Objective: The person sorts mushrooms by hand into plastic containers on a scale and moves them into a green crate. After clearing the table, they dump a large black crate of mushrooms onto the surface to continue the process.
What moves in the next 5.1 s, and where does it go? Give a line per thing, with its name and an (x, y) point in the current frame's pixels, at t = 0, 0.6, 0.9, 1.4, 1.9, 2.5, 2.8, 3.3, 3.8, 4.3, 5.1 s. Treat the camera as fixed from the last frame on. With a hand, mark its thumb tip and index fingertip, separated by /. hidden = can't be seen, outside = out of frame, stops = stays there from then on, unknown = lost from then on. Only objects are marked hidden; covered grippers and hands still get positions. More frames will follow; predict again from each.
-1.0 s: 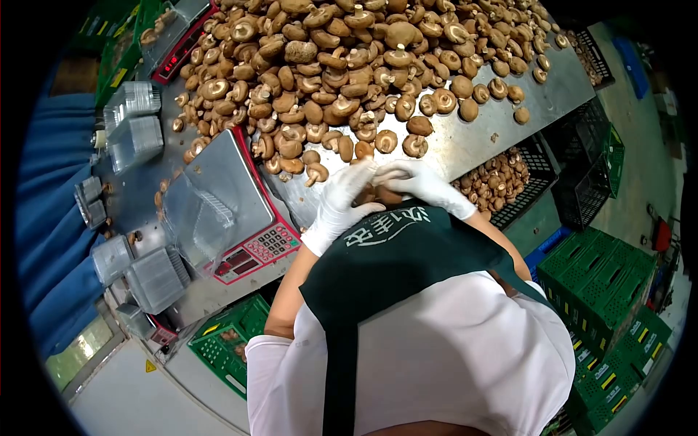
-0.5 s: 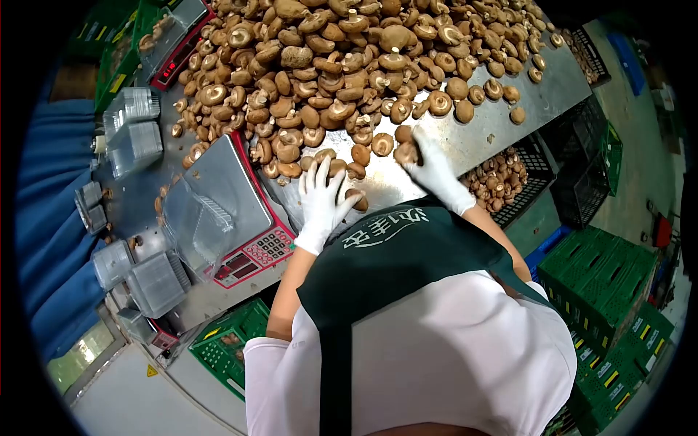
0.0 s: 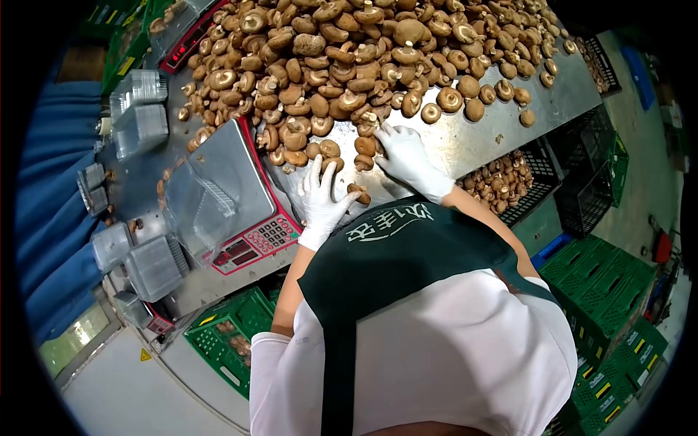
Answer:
brown mushroom with pale stem: (381, 145) (401, 161) (390, 165) (391, 156) (392, 147) (372, 151) (392, 149) stops
brown mushroom: (365, 145) (365, 145) (371, 150) (377, 149) (504, 155) hidden hidden hidden hidden hidden hidden
tan mushroom: hidden hidden hidden hidden hidden hidden hidden (403, 105) (517, 153) hidden hidden
brown mushroom with white underside: hidden hidden hidden hidden hidden (372, 129) (372, 140) (383, 115) (448, 151) hidden hidden
left hand: (354, 194)/(334, 163) (362, 163)/(358, 131) (369, 168)/(364, 147) (371, 164)/(367, 145) (348, 121)/(355, 96) (322, 173)/(313, 158) (328, 162)/(313, 145) (391, 124)/(376, 109) (442, 168)/(440, 134) (366, 155)/(356, 129) (380, 158)/(383, 133)
right hand: (378, 155)/(379, 134) (416, 133)/(410, 137) (379, 166)/(378, 138) (378, 170)/(378, 144) (500, 160)/(503, 141) (364, 139)/(366, 126) (398, 99)/(402, 91) (397, 113)/(407, 95) (513, 155)/(513, 145) (412, 106)/(402, 92) (438, 154)/(440, 129)

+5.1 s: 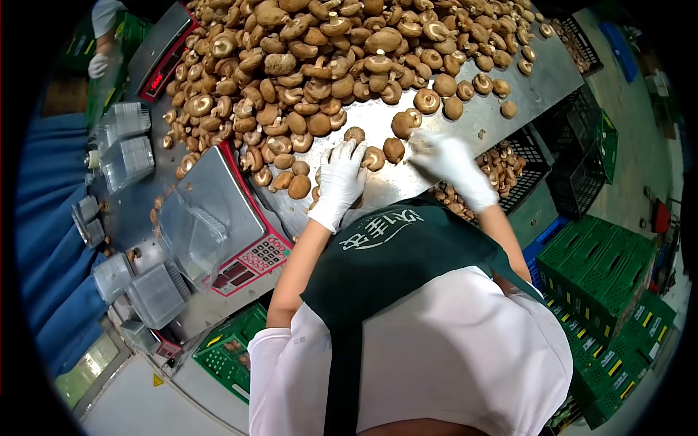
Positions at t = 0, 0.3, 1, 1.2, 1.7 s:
dark brown mushroom: (394, 149) (429, 164) hidden hidden hidden
brown mushroom with pale stem: (373, 158) (373, 158) (367, 167) (371, 171) (380, 175)
left hand: (362, 169)/(362, 144) (331, 173)/(327, 154) (373, 186)/(358, 158) (374, 185)/(363, 161) (373, 183)/(377, 162)
right hand: (420, 158)/(419, 133) (432, 170)/(430, 157) (368, 187)/(367, 161) (374, 193)/(371, 166) (434, 160)/(437, 167)

